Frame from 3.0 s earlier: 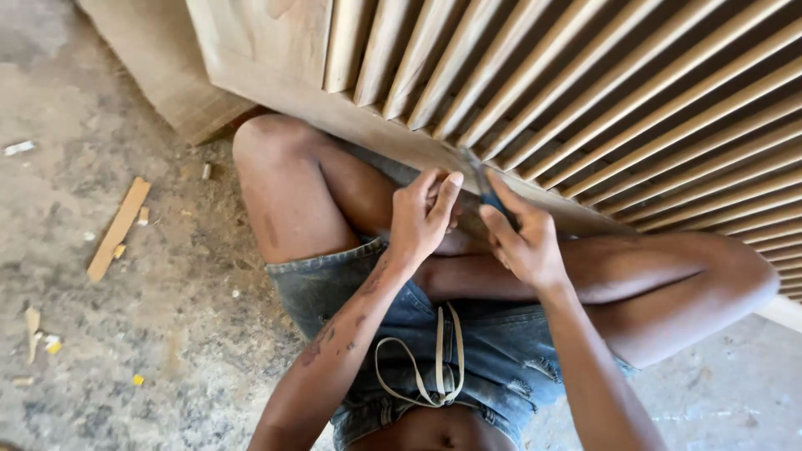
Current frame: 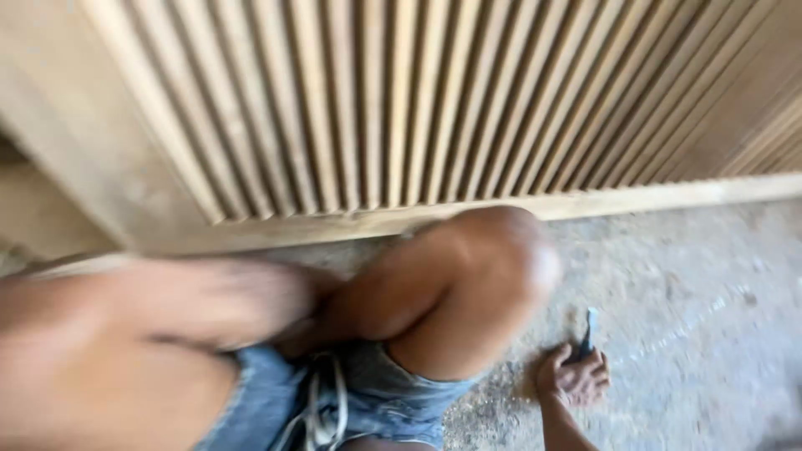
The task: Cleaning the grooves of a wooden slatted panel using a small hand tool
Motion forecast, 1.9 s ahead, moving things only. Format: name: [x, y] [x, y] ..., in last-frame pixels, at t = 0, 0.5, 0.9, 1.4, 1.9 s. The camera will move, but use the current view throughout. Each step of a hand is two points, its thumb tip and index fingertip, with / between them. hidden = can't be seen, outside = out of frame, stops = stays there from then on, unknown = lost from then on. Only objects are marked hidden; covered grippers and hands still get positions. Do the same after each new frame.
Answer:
blue-handled chisel: [586, 341] [582, 336] [595, 293] [325, 269] [329, 267]
left hand: [294, 275]/[305, 258] [194, 444]/[199, 424] outside/[65, 422] [299, 254]/[315, 246] [278, 233]/[264, 238]
right hand: [543, 323]/[559, 323] [572, 340]/[589, 343] [590, 281]/[606, 272] [330, 291]/[327, 251] [337, 298]/[338, 267]

